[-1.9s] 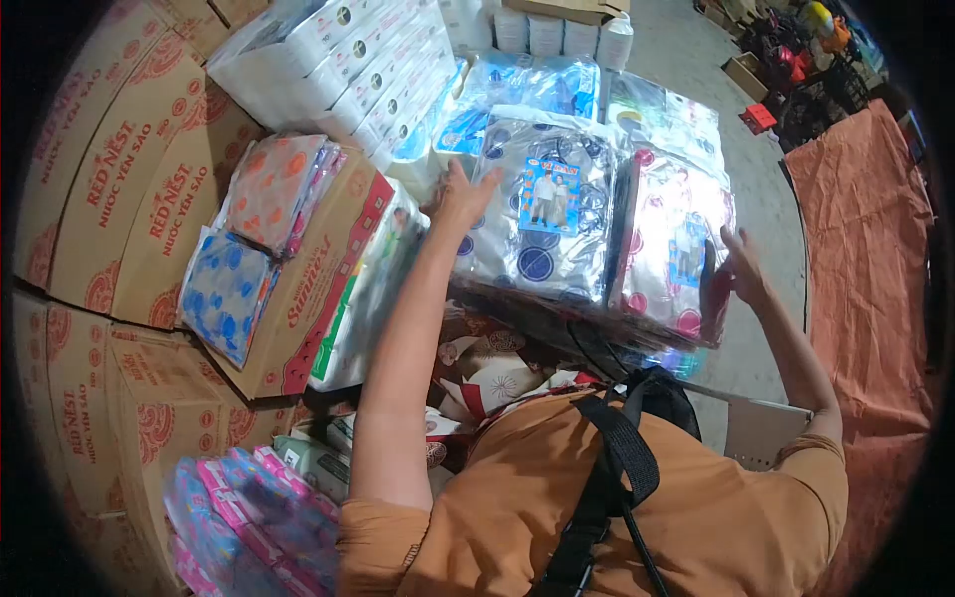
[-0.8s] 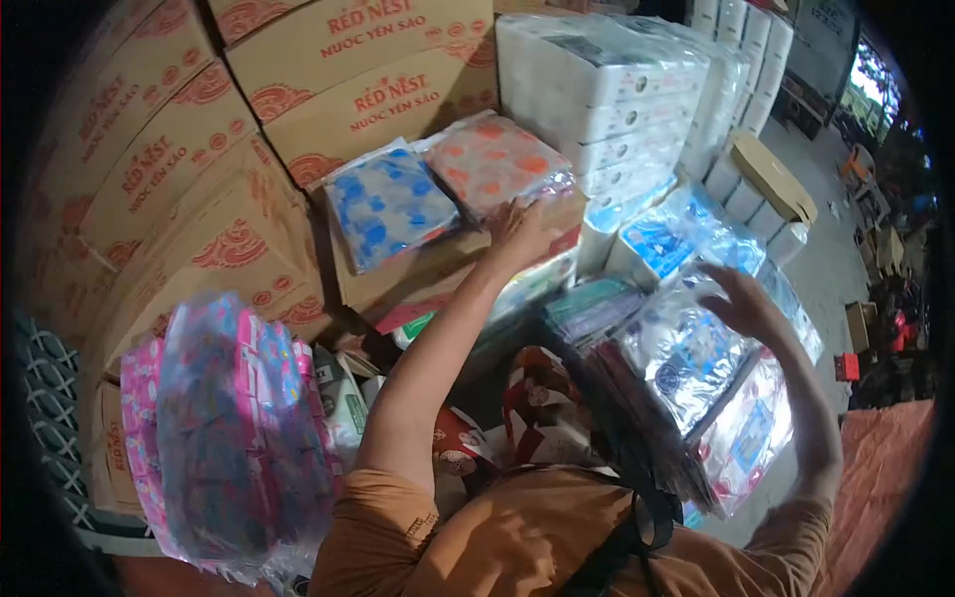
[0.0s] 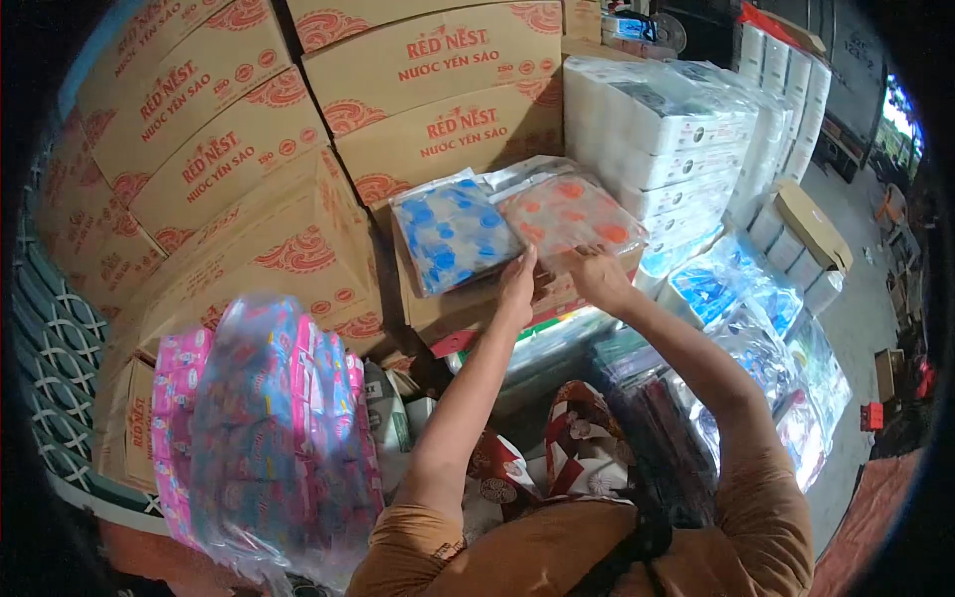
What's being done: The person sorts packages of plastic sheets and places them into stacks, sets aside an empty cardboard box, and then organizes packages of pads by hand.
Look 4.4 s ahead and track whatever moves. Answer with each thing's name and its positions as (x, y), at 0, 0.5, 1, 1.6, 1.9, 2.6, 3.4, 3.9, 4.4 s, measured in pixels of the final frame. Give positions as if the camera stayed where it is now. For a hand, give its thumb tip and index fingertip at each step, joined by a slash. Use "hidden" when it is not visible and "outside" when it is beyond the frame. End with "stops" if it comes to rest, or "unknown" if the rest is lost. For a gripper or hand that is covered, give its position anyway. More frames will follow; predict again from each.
orange-dotted plastic sheet package: (570, 218) (614, 269) (759, 364) (750, 386) (748, 371) stops
blue-dotted plastic sheet package: (454, 234) (454, 234) (454, 234) (454, 234) (454, 234) (452, 227) (460, 274) (568, 342) (824, 408)
left hand: (536, 250)/(544, 253) (593, 275)/(593, 251) (708, 341)/(711, 314) (719, 389)/(732, 341) (720, 405)/(731, 351) (474, 275)/(463, 251) (435, 290)/(428, 282) (558, 320)/(558, 277) (808, 387)/(813, 361)
right hand: (574, 269)/(571, 262) (679, 262)/(673, 276) (787, 402)/(781, 396) (762, 407)/(778, 375) (745, 405)/(745, 386) (514, 265)/(506, 234) (496, 312)/(492, 306) (637, 283)/(622, 293) (850, 406)/(845, 416)

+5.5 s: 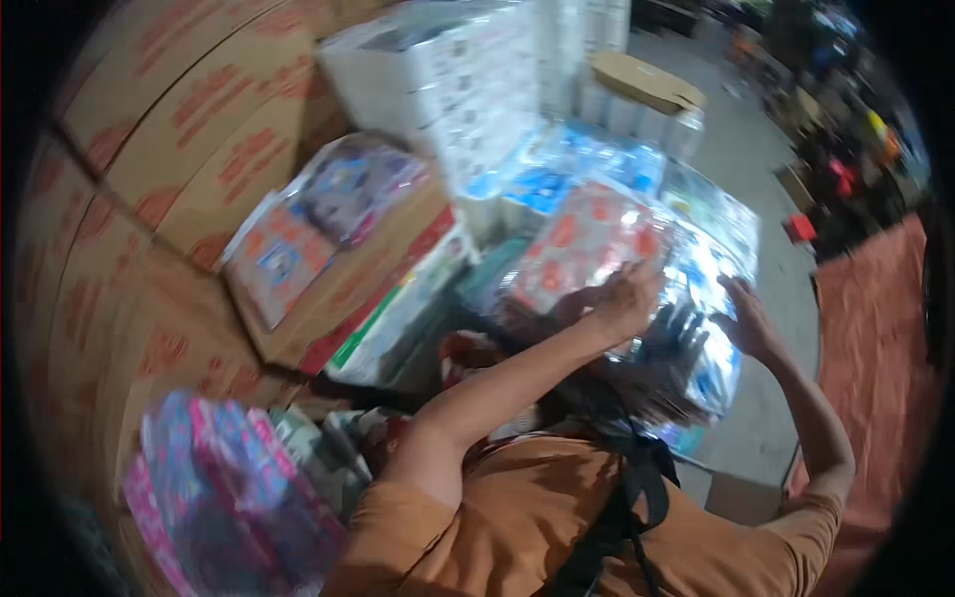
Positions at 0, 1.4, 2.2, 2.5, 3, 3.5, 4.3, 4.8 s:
navy-dotted plastic sheet package: (358, 188) (361, 217) (571, 214) (609, 267) (607, 268) (597, 273) (595, 262) (594, 254)
left hand: (651, 301)/(658, 278) (324, 264)/(347, 265) (508, 241)/(500, 218) (554, 260)/(536, 229) (582, 285)/(560, 236) (578, 297)/(562, 250) (278, 304)/(263, 297) (270, 303)/(249, 306)
right hand: (716, 320)/(719, 280) (353, 285)/(349, 279) (635, 187)/(644, 197) (671, 241)/(679, 253) (636, 270)/(647, 224) (615, 282)/(621, 246) (305, 292)/(291, 282) (299, 297)/(299, 294)

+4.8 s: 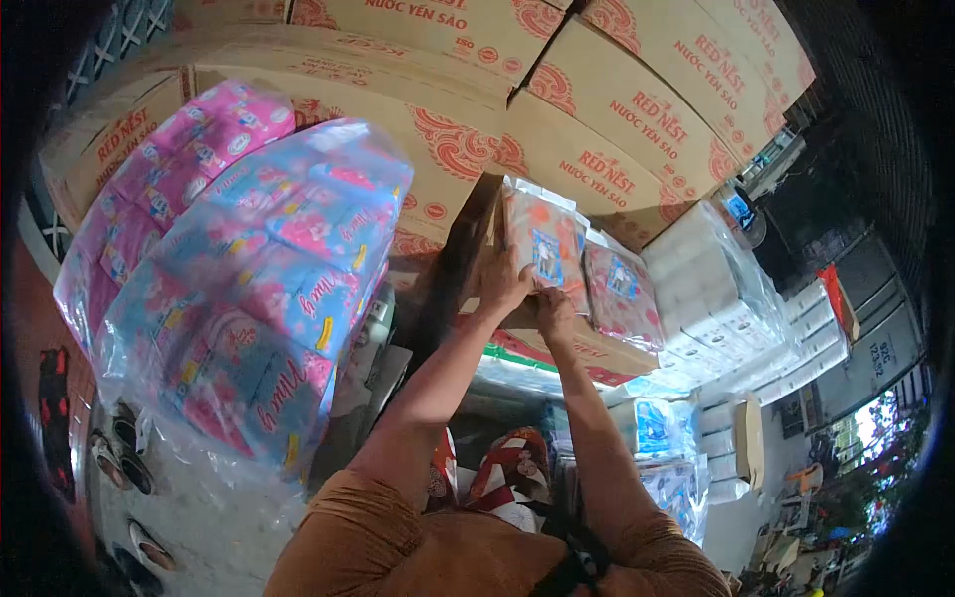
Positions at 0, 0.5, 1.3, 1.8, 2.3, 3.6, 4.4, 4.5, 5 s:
orange-dotted plastic sheet package with blue label: (543, 248) (547, 275) (727, 474) (684, 582) (720, 536) stops
pink-dotted plastic sheet package: (621, 294) (621, 294) (621, 294) (621, 294) (621, 294) (621, 294) (606, 314) (606, 312) (616, 316)
left hand: (530, 269)/(517, 244) (510, 264)/(511, 242) (730, 449)/(741, 433) (681, 556)/(691, 545) (774, 595)/(789, 584) (603, 302)/(594, 299) (591, 307)/(584, 285) (591, 306)/(587, 284) (596, 310)/(593, 285)
right hand: (539, 295)/(538, 291) (537, 341)/(537, 336) (747, 493)/(747, 487) outside outside (622, 339)/(623, 325) (640, 335)/(655, 332) (639, 337)/(655, 335) (650, 353)/(657, 333)

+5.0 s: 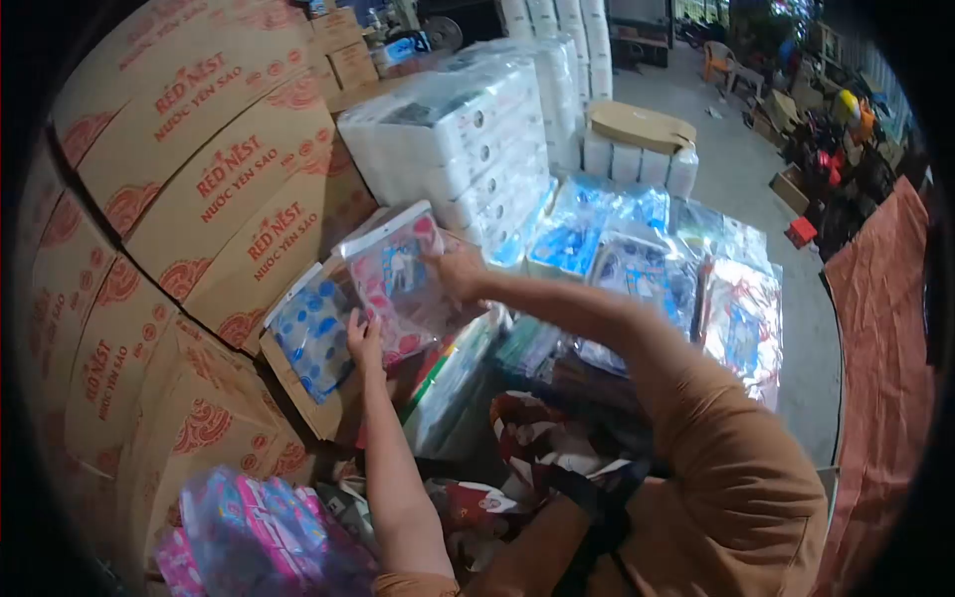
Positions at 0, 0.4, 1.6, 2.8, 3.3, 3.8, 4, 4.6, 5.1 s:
pink-dotted plastic sheet package: (403, 284) (595, 263) (646, 311) (634, 311) stops
pink-dotted plastic sheet package: hidden (402, 261) (402, 261) (380, 266) (393, 285) (418, 289) (438, 289) (738, 288) (740, 329)
left hand: (379, 317)/(358, 306) (532, 272)/(518, 243) (648, 347)/(632, 302) (386, 302)/(381, 302) (373, 302)/(353, 306) (398, 311)/(374, 297) (404, 307)/(393, 293) (693, 261)/(691, 242) (690, 315)/(688, 293)
right hand: (443, 272)/(426, 254) (634, 270)/(630, 255) (675, 324)/(679, 290) (420, 290)/(415, 288) (446, 293)/(445, 292) (461, 267)/(462, 246) (476, 277)/(466, 247) (775, 322)/(775, 278) (773, 365)/(771, 322)

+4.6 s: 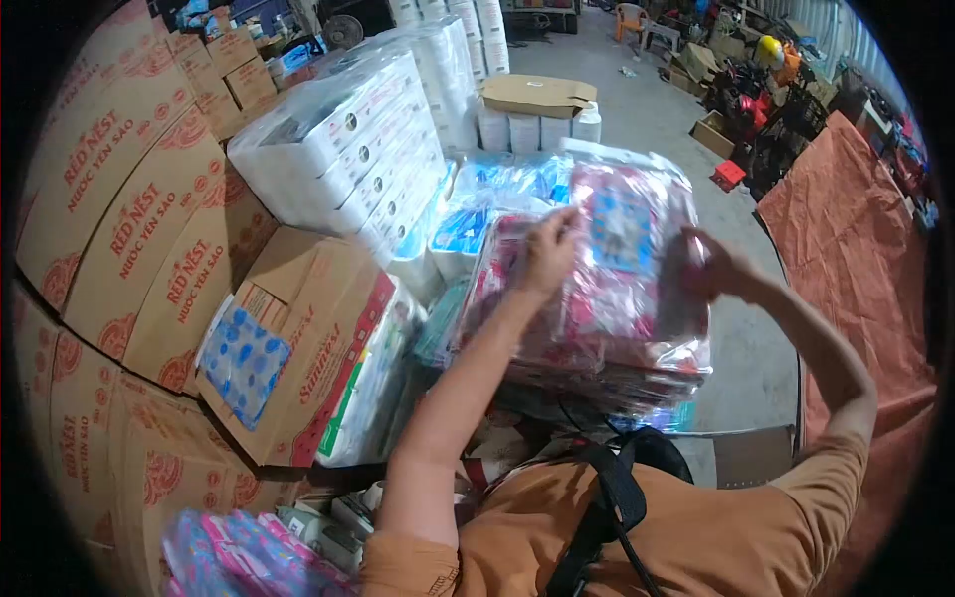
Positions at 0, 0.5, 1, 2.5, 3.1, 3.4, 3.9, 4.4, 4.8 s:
pink-dotted plastic sheet package: (630, 251) (648, 291) stops
blue-dotted plastic sheet package: (243, 361) (243, 361) (243, 361) (239, 362) (303, 291) (462, 206) (541, 272) stops
left hand: (576, 229)/(571, 208) (588, 284)/(585, 261) (593, 309)/(591, 285) (249, 410)/(231, 413) (266, 351)/(265, 338) (413, 272)/(391, 239) (488, 314)/(471, 284) (284, 427)/(267, 427) (278, 474)/(280, 472)
right hand: (687, 278)/(682, 231) (696, 322)/(688, 276) (632, 320)/(624, 293) (278, 360)/(278, 356) (323, 285)/(326, 280) (530, 256)/(541, 252) (600, 347)/(596, 334) (388, 388)/(364, 372) (278, 464)/(258, 444)

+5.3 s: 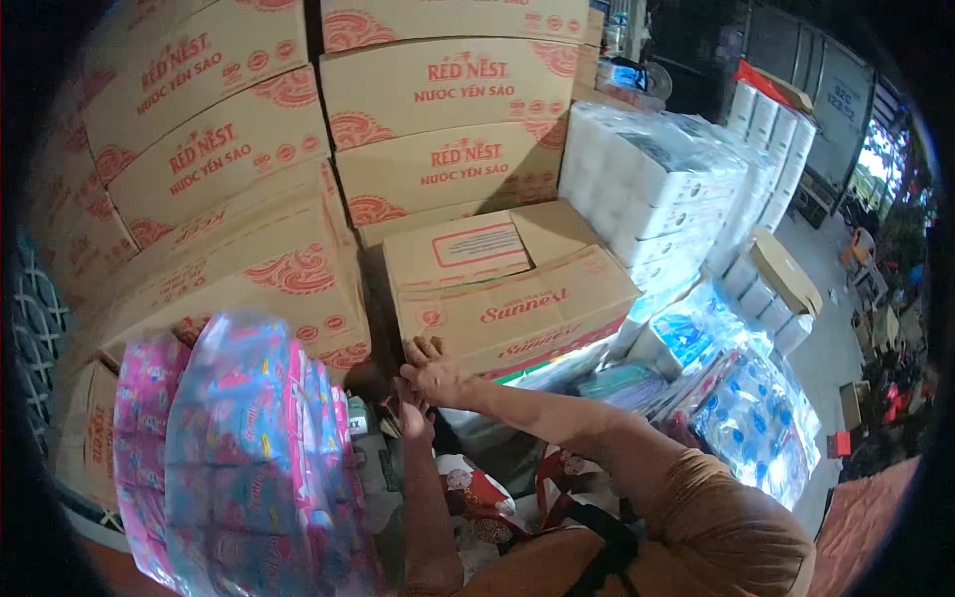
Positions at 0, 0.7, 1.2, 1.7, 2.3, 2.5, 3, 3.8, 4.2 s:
Sunnest cardboard box: (507, 291) (507, 324) (519, 319) (511, 318) (523, 330) (524, 335) (536, 343) (611, 230) (667, 126)
left hand: (400, 383)/(415, 376) (439, 418)/(462, 412) (404, 396)/(432, 383) (372, 314)/(381, 311) unknown
right hand: (412, 385)/(409, 369) (522, 348)/(524, 334) (570, 353)/(615, 329) (573, 353)/(593, 336) (615, 361)/(606, 354) (627, 355)/(608, 348) (644, 358)/(627, 349) (810, 277)/(780, 242) (804, 127)/(781, 127)

